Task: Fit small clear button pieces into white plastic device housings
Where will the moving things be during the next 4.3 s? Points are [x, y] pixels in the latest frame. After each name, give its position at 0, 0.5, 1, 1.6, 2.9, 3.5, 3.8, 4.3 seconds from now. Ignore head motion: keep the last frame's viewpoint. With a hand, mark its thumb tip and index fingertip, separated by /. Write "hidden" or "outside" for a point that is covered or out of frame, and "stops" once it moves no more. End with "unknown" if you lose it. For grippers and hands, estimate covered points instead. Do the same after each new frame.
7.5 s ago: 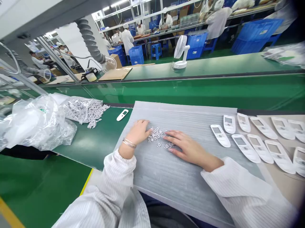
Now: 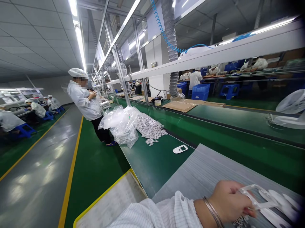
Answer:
white plastic housing: [257, 198] [272, 214] [254, 210] [259, 216] outside outside outside outside
left hand: [254, 207]/[254, 205] outside [267, 222]/[258, 205] [269, 219]/[271, 216] outside/[298, 221] outside/[298, 225] outside/[299, 226] outside

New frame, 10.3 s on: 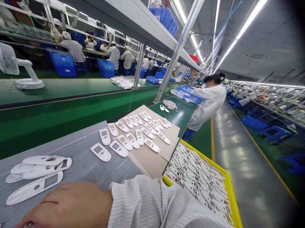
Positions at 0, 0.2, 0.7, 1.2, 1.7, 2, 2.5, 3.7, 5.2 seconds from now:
white plastic housing: hidden outside outside outside outside outside outside [32, 221] outside
small clear button piece: hidden hidden outside outside outside [34, 221] [32, 226] [31, 223] outside

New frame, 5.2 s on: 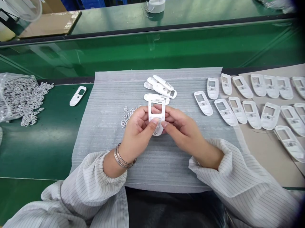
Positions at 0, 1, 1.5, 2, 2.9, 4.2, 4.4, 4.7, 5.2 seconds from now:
white plastic housing: [157, 118] [160, 116] [163, 117] [163, 116] [200, 110] [277, 150] stops
white plastic housing: [156, 98] [156, 98] [156, 98] [156, 98] [156, 98] [152, 106] [155, 119] [149, 112] [152, 111]
left hand: [162, 118]/[160, 113] [159, 119]/[163, 109] [161, 120]/[167, 109] [160, 121]/[166, 110] [159, 115]/[154, 108] [144, 107]/[144, 99] [158, 117]/[160, 105] [146, 109]/[153, 99] [161, 121]/[153, 93]
right hand: [160, 123]/[152, 105] [162, 119]/[155, 108] [158, 121]/[157, 114] [158, 122]/[157, 115] [199, 115]/[198, 103] [166, 106]/[160, 107] [163, 112]/[159, 112] [159, 126]/[160, 122] [169, 121]/[164, 122]

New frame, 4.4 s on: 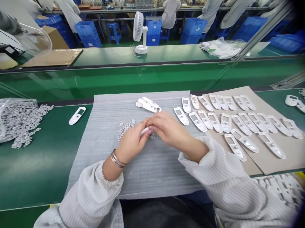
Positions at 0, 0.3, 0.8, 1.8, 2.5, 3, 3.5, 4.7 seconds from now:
white plastic housing: [147, 130] [141, 125] [144, 123] [144, 124] stops
left hand: [149, 128]/[150, 119] [139, 122]/[144, 114] [151, 131]/[143, 110] [147, 124]/[146, 113] [142, 120]/[147, 114] stops
right hand: [152, 124]/[149, 124] [151, 137]/[151, 134] [158, 131]/[154, 133] [147, 132]/[151, 141] [151, 125]/[152, 140] [151, 126]/[151, 141] [151, 126]/[151, 141] [156, 129]/[157, 138]

